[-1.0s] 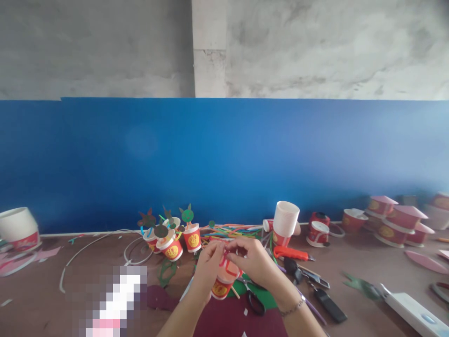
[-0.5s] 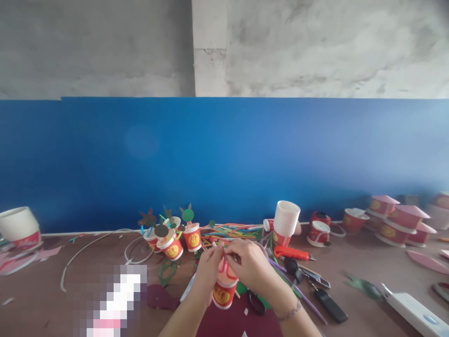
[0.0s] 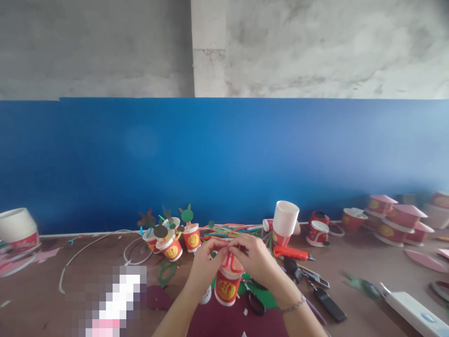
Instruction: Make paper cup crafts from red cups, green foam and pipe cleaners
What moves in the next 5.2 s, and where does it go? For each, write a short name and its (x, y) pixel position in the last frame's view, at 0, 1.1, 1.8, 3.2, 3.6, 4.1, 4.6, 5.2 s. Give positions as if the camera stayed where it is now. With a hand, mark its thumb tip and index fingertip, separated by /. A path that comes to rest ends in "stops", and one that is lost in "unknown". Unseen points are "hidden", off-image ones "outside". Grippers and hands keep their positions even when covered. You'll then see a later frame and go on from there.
left hand: (230, 247)/(229, 249) (229, 253)/(230, 254) (232, 258)/(232, 261) (223, 251)/(225, 255) (223, 250)/(224, 255) (226, 250)/(228, 253) (223, 246)/(225, 252) (217, 247)/(222, 245)
right hand: (233, 248)/(229, 253) (230, 250)/(226, 252) (232, 262)/(233, 261) (235, 259)/(230, 258) (233, 266)/(228, 260) (235, 261)/(226, 256) (235, 254)/(232, 263) (226, 266)/(222, 266)

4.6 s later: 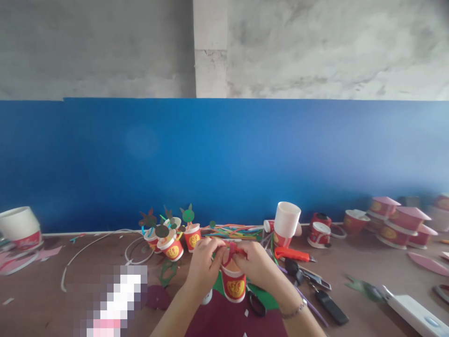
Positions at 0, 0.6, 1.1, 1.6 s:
left hand: (224, 247)/(226, 253) (218, 247)/(223, 246) stops
right hand: (236, 254)/(233, 264) (227, 266)/(223, 266) (229, 261)/(227, 262) (234, 245)/(233, 257)

